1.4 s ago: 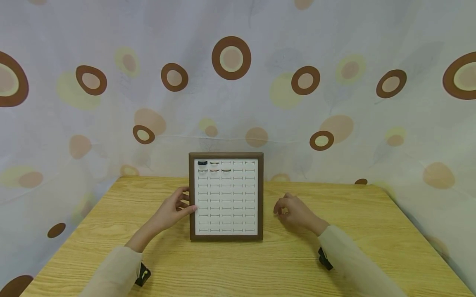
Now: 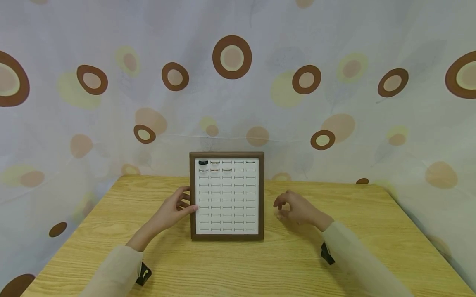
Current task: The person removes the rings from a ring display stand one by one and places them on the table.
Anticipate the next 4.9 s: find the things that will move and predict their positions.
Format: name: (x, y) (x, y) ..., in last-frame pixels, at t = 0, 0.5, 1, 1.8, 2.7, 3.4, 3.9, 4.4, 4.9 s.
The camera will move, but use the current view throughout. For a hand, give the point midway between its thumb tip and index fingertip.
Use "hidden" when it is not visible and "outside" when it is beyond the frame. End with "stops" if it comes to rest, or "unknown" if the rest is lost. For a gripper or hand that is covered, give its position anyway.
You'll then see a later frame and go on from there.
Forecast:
right hand: (280, 207) (280, 191) (275, 179) (249, 174) (232, 171) stops

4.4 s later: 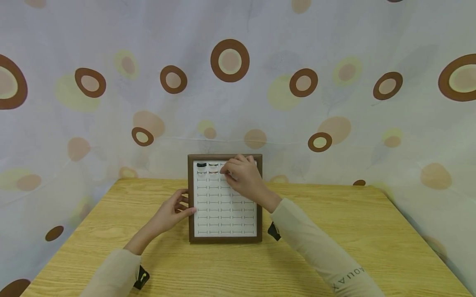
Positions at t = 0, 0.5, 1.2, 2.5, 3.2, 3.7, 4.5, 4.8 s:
dark metal ring: (224, 173) (224, 174) (226, 174) (271, 196) (284, 222) (284, 227) stops
right hand: (229, 172) (229, 173) (232, 173) (274, 194) (286, 219) (287, 224) (288, 223) (284, 215)

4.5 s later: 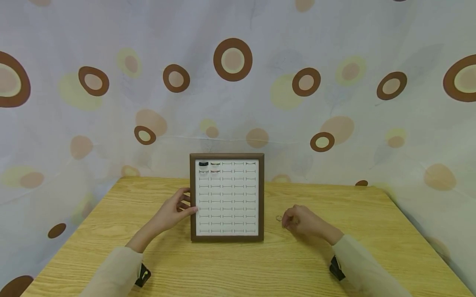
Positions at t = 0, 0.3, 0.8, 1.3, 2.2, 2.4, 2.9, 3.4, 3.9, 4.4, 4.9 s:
right hand: (289, 223) (286, 214) (281, 195) (273, 178) (239, 172) (233, 171) (223, 171) stops

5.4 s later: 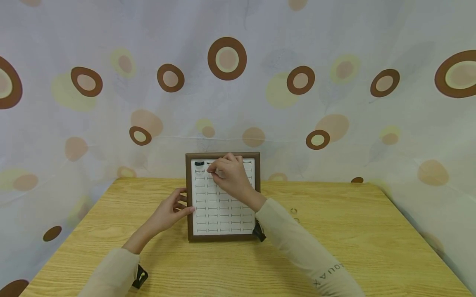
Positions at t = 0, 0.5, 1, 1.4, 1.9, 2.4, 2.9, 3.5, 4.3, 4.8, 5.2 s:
copper-toned ring: (210, 172) (214, 171) (235, 175) (257, 183) (282, 200) (291, 220) (292, 228) stops
right hand: (217, 171) (220, 170) (241, 174) (262, 182) (284, 197) (293, 216) (293, 223) (293, 225) (286, 197) (275, 181) (258, 174)

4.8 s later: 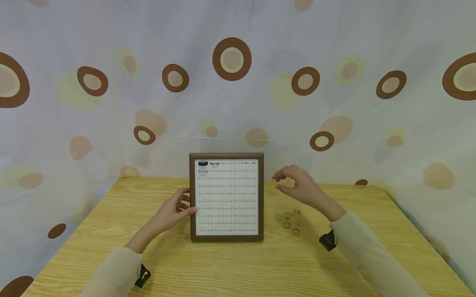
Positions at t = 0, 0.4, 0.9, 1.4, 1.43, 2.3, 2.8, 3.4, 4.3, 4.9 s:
bronze-toned ring: (215, 164) (215, 164) (215, 164) (215, 164) (215, 164) (214, 164) (214, 163) (214, 163) (214, 164) (229, 169)
right hand: (278, 182) (261, 175) (242, 172) (227, 167) (226, 167) (220, 163) (220, 162) (220, 163) (220, 165) (235, 168)

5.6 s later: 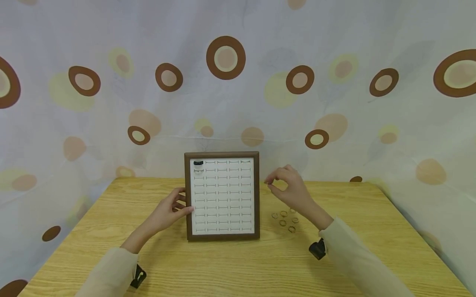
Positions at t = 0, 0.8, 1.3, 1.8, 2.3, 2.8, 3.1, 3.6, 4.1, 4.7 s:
bronze-toned ring: (268, 185) (273, 218) (273, 223) (273, 224) (273, 224) (273, 224) (273, 224) (273, 224) (273, 224) hidden
right hand: (271, 183) (277, 213) (277, 220) (277, 222) (276, 217) (273, 195) (270, 182) (253, 174) (234, 173) (213, 171)

